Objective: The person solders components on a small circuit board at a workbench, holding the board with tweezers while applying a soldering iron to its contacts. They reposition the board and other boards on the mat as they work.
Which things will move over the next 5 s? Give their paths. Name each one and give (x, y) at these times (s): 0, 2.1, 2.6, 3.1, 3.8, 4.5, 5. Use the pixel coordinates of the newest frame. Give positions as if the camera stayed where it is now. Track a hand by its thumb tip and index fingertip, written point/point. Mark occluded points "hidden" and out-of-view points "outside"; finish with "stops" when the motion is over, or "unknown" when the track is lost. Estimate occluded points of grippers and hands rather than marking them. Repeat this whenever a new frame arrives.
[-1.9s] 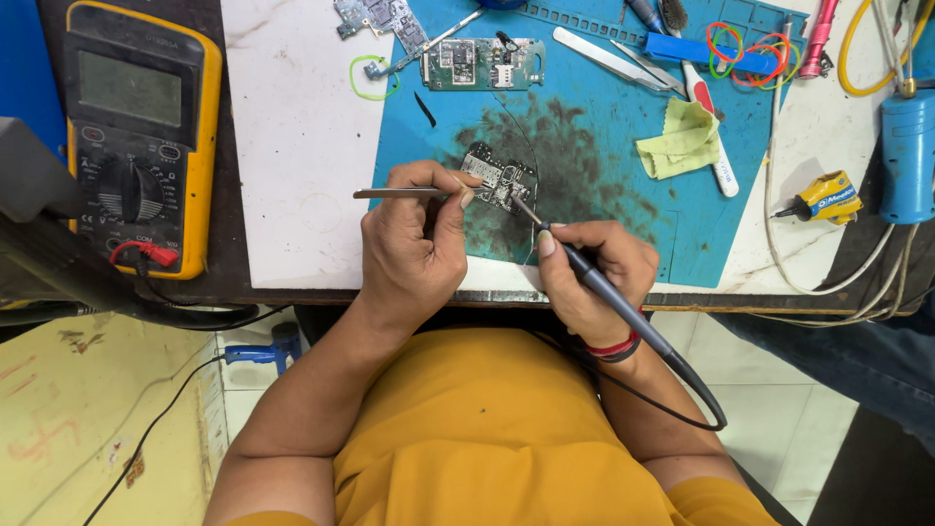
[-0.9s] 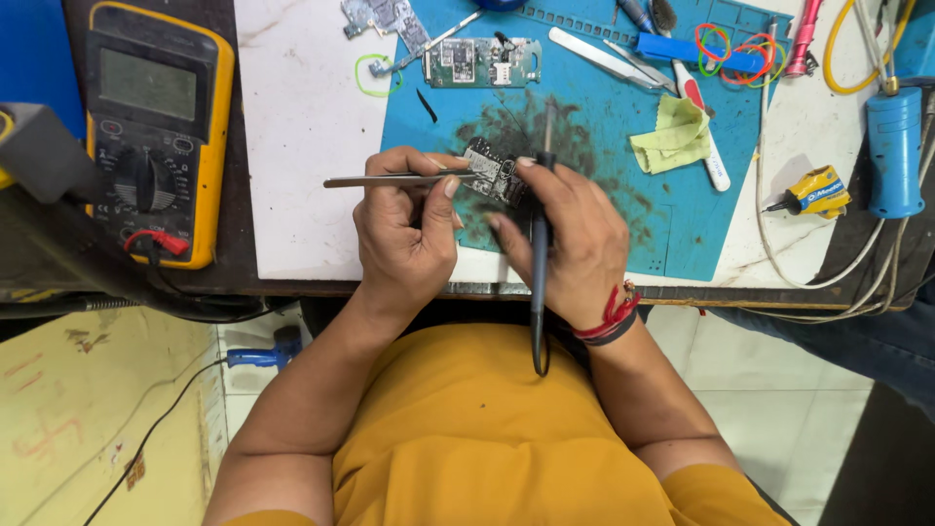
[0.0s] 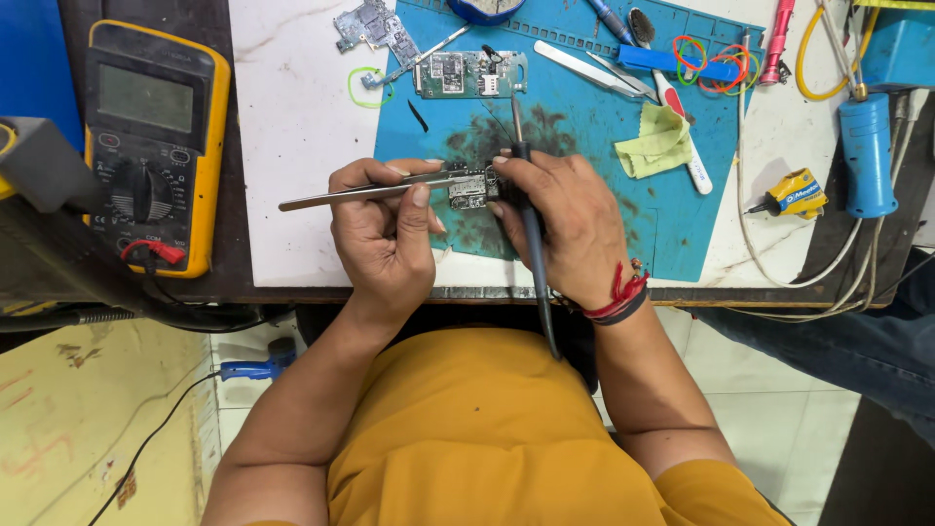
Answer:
metal tweezers: (373, 193) (363, 205) (369, 204) (365, 209) (369, 198) (430, 201) (434, 205)
soldering iron: (532, 226) (748, 35) (738, 43) (726, 53) (557, 202) (598, 284) (585, 290)
black circuit board: (475, 187) (537, 105) stops
left hand: (422, 188)/(394, 175) (405, 200)/(377, 187) (409, 200)/(382, 190) (408, 203)/(380, 190) (419, 189)/(392, 179) (470, 199)/(459, 191) (474, 203)/(466, 198)
right hand: (500, 207)/(502, 160) (764, 29)/(761, 22) unknown

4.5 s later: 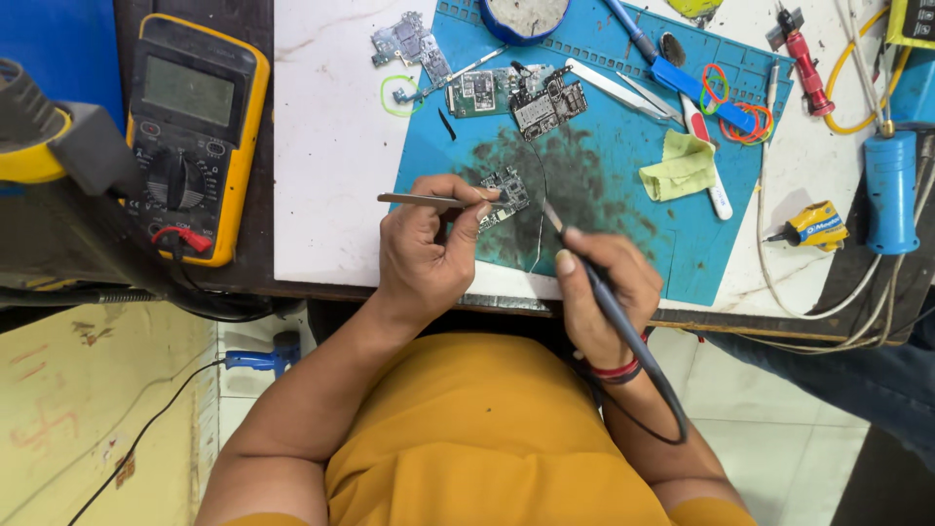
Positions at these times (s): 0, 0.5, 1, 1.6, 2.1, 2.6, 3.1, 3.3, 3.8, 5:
right hand: (568, 252)/(576, 230) (544, 257)/(554, 252) (545, 259)/(556, 255) (543, 260)/(553, 256) (555, 253)/(570, 246) stops

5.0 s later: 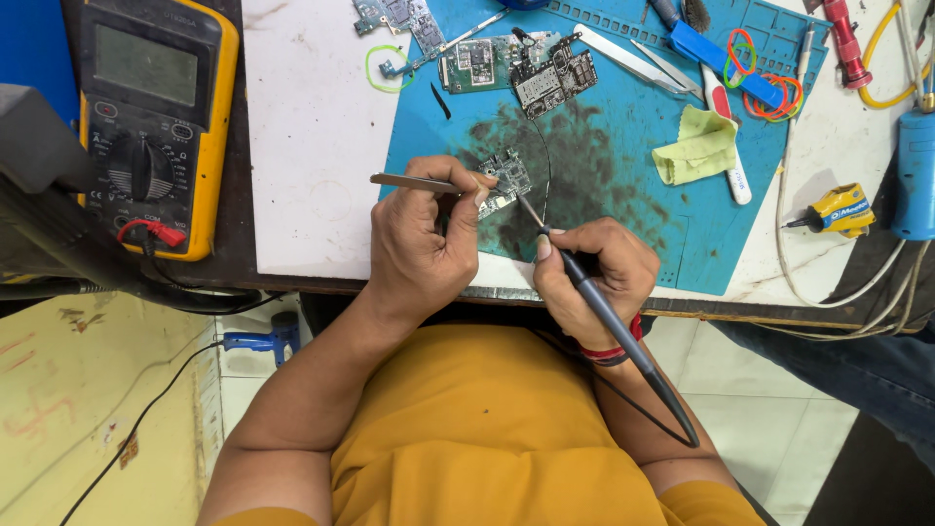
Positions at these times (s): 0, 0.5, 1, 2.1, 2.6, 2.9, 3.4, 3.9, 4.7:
metal tweezers: (432, 184) (444, 189) (447, 191) (445, 186) (445, 180) (446, 177) (430, 174) (413, 169) (384, 190)
soldering iron: (589, 289) (606, 290) (596, 292) (585, 293) (589, 288) (590, 286) (592, 277) (551, 255) (586, 236)
left hand: (480, 187)/(468, 180) (487, 189)/(476, 180) (488, 189)/(477, 183) (488, 185)/(474, 178) (490, 183)/(476, 175) (489, 178)/(477, 171) (481, 174)/(466, 164) (464, 168)/(443, 150) (439, 185)/(418, 172)
right hand: (547, 241)/(559, 240) (560, 239)/(576, 238) (550, 244)/(568, 241) (543, 240)/(561, 240) (547, 235)/(565, 235) (547, 233)/(565, 232) (555, 223)/(571, 221) (523, 203)/(522, 179) (545, 201)/(561, 171)

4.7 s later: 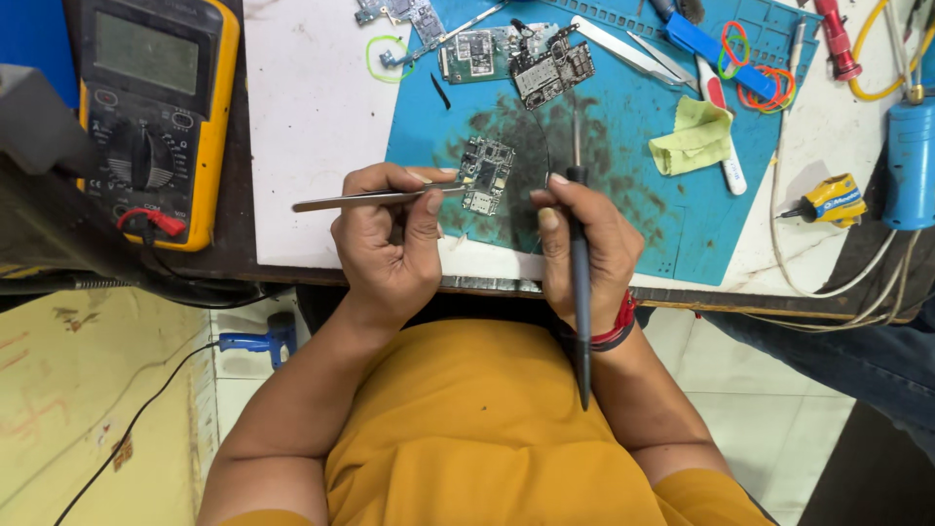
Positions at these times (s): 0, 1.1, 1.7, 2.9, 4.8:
metal tweezers: (381, 197) (386, 199) (405, 195) (422, 204) hidden
soldering iron: (580, 241) (577, 234) (555, 235) (617, 131) (541, 225)
black circuit board: (552, 70) (552, 70) (552, 70) hidden (505, 172)
left hand: (435, 192)/(414, 179) (440, 192)/(416, 181) (456, 191)/(435, 180) (450, 203)/(444, 217) unknown
right hand: (540, 207)/(555, 177) (545, 206)/(567, 180) (516, 210)/(542, 175) (603, 75)/(620, 66) (496, 204)/(536, 156)

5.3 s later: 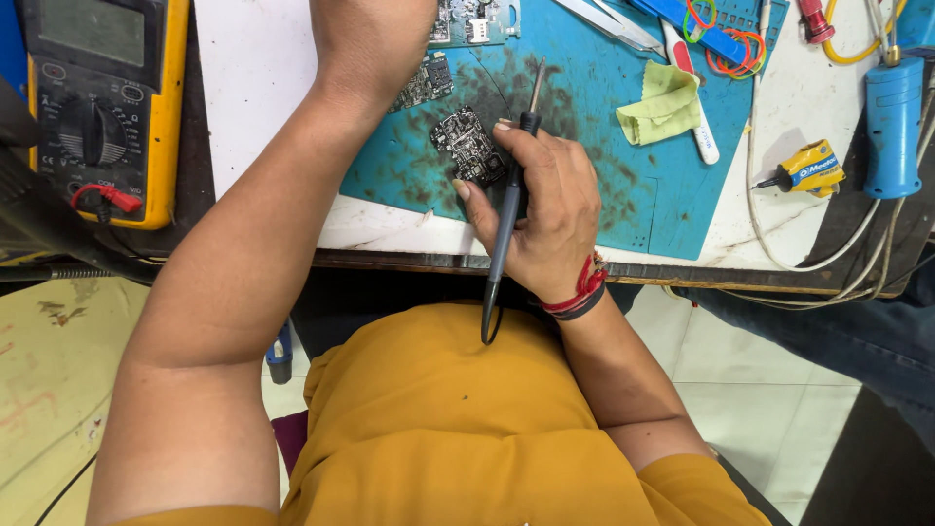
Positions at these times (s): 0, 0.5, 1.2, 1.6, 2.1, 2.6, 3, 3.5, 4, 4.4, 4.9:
metal tweezers: hidden hidden (427, 198) (427, 196) (427, 194) (424, 189) (338, 174) (388, 156) (417, 177) stops
soldering iron: (510, 197) (567, 189) (586, 280) (581, 278) (576, 279) (579, 270) (506, 202) (592, 251) (591, 261) stops
black circuit board: (467, 146) (469, 149) (469, 149) (469, 149) (469, 149) (469, 149) (460, 142) (468, 161) (479, 163) stops
right hand: (464, 183)/(502, 126) (524, 178)/(570, 121) (546, 232)/(556, 227) (540, 231)/(549, 228) (537, 232)/(547, 228) (540, 223)/(546, 211) (474, 183)/(490, 129) (551, 200)/(568, 179) (539, 207)/(550, 205) stops

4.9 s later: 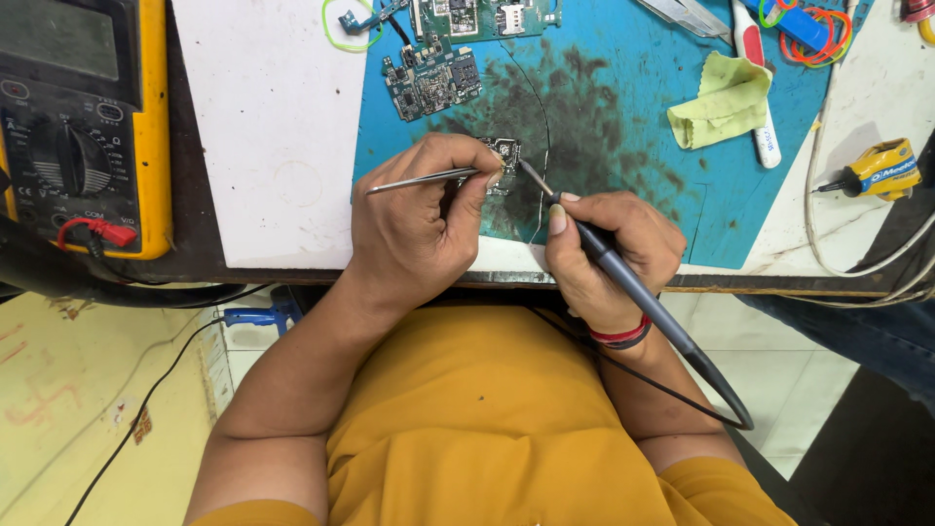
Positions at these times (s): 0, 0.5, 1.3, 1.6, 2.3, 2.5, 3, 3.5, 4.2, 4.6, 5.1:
metal tweezers: (430, 178) (430, 179) (432, 174) (433, 174) (406, 136) (423, 151) (433, 156) stops
soldering iron: (614, 264) (613, 262) (608, 262) (610, 261) (612, 245) (615, 256) (612, 261) (614, 258) stops
left hand: (494, 167)/(485, 162) (492, 167)/(483, 164) (492, 163)/(483, 157) (493, 163)/(484, 157) (487, 147)/(481, 139) (490, 152)/(479, 147) (494, 156)/(486, 153) stops
right hand: (559, 208)/(570, 203) (558, 207)/(571, 202) (556, 206)/(566, 200) (555, 207)/(566, 201) (557, 192)/(577, 181) (555, 195)/(573, 192) (553, 205)/(571, 205) (552, 204)/(571, 205) (554, 206)/(573, 205) (556, 208)/(574, 206) (557, 201)/(574, 199)

